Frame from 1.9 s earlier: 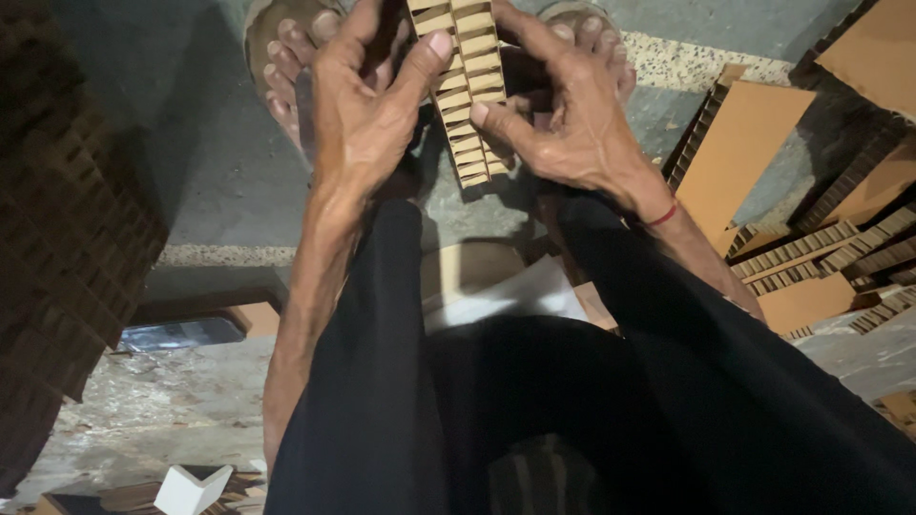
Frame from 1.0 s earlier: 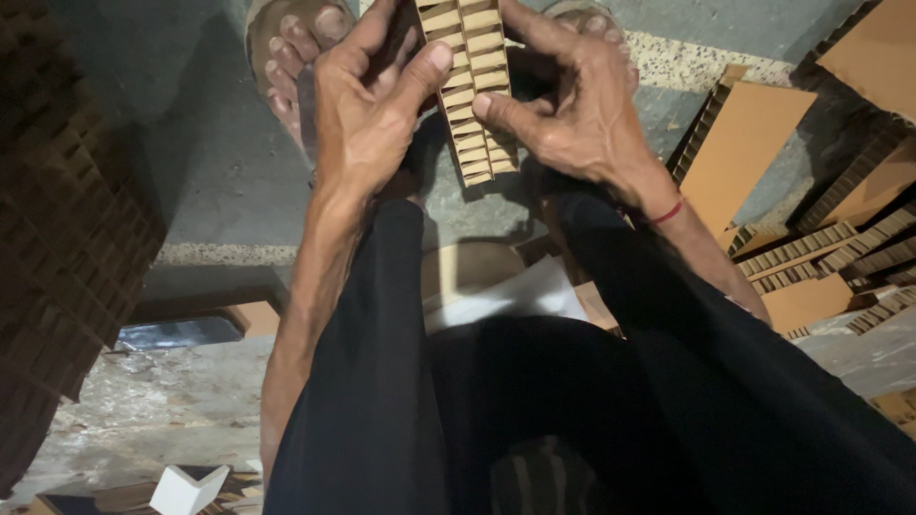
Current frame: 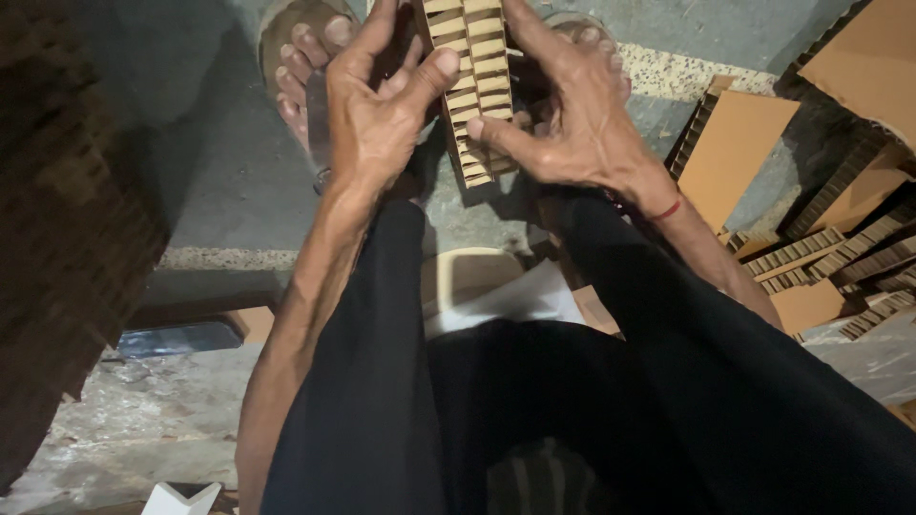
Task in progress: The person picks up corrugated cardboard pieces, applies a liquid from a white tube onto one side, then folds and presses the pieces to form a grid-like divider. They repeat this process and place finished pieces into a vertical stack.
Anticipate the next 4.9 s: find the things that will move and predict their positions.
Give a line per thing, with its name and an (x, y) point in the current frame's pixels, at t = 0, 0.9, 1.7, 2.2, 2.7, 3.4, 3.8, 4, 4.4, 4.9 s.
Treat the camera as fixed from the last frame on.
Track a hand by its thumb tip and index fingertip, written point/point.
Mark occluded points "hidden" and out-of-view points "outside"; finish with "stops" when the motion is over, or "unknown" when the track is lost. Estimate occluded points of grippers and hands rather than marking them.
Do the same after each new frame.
double-layer honeycomb cardboard block: (471, 74) (463, 64) (463, 66) (463, 65) (460, 39) (455, 24) stops
left hand: (450, 56)/outside (446, 59)/outside (446, 57)/outside (445, 57)/outside (437, 33)/outside outside outside stops
right hand: (480, 130)/outside (465, 127)/outside (465, 133)/outside (462, 136)/outside (463, 68)/outside (428, 5)/outside (437, 16)/outside (435, 18)/outside stops

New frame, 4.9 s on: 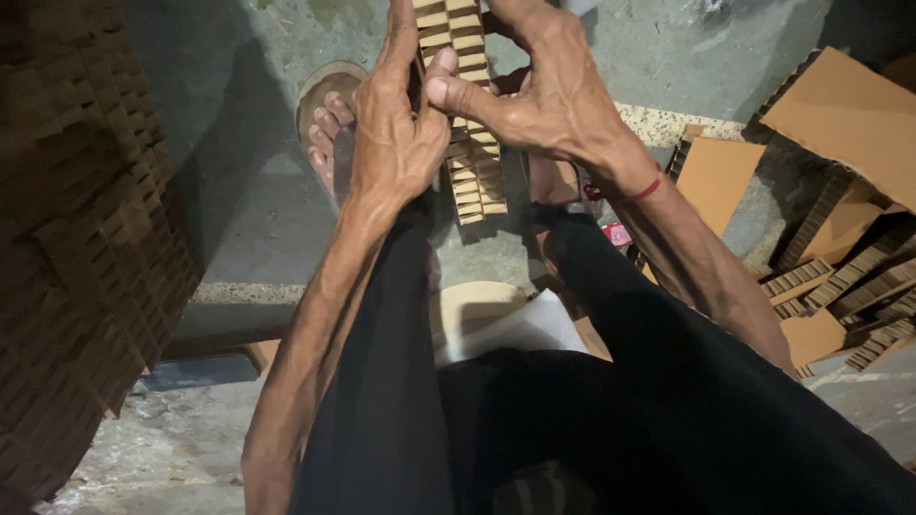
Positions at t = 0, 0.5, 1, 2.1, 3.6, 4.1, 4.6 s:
double-layer honeycomb cardboard block: (459, 90) (433, 53) (410, 31) hidden hidden hidden hidden
left hand: (447, 56)/outside (495, 105)/outside (432, 59)/outside unknown
right hand: (439, 89)/(452, 7) (443, 108)/outside (542, 52)/outside unknown

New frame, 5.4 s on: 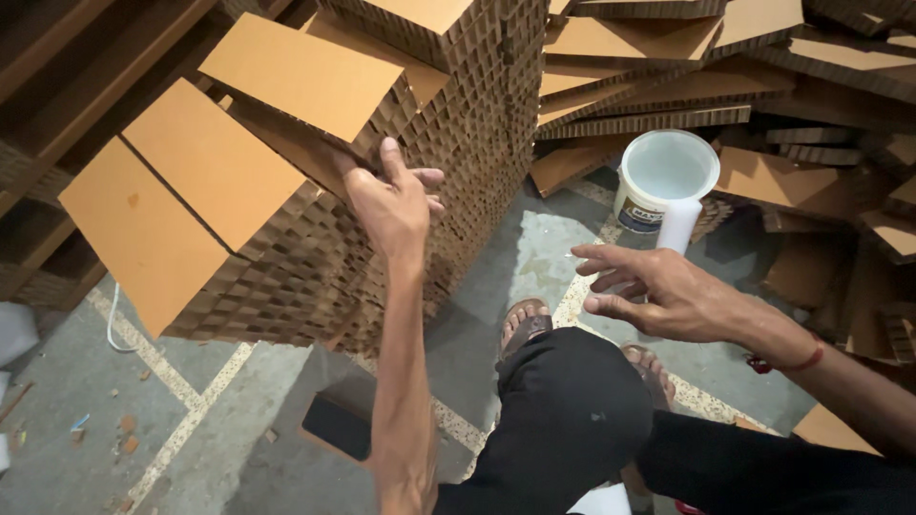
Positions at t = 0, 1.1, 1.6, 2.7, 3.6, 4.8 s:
double-layer honeycomb cardboard block: (303, 80) (333, 40) (339, 40) hidden hidden hidden
single honeycomb cardboard panel: hidden hidden hidden (800, 471) (800, 471) (656, 228)
left hand: (388, 137)/(364, 145) (404, 99)/(383, 96) (408, 108)/(404, 122) (423, 151)/(403, 149) (483, 270)/(481, 254) (661, 277)/(639, 231)
right hand: (588, 308)/(570, 249) (592, 314)/(567, 261) (592, 318)/(568, 268) (636, 322)/(633, 279) (865, 495)/(903, 431) (671, 237)/(687, 209)

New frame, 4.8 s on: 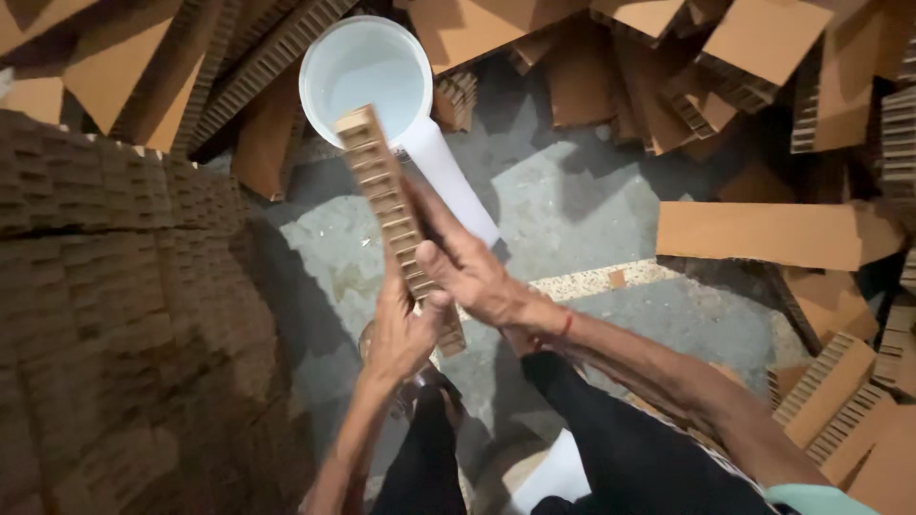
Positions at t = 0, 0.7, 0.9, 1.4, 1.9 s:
single honeycomb cardboard panel: (401, 229) (342, 272) (315, 266) (298, 303) (321, 313)
white foam sheet: (449, 183) (449, 183) (449, 183) (385, 181) (449, 134)
left hand: (450, 284)/(393, 224) (309, 316)/(370, 265) (286, 304)/(351, 249) (271, 344)/(320, 284) (260, 345)/(325, 275)
right hand: (420, 250)/(415, 176) (493, 214)/(451, 191) (446, 247)/(421, 223) (417, 232)/(365, 179) (440, 140)/(430, 91)

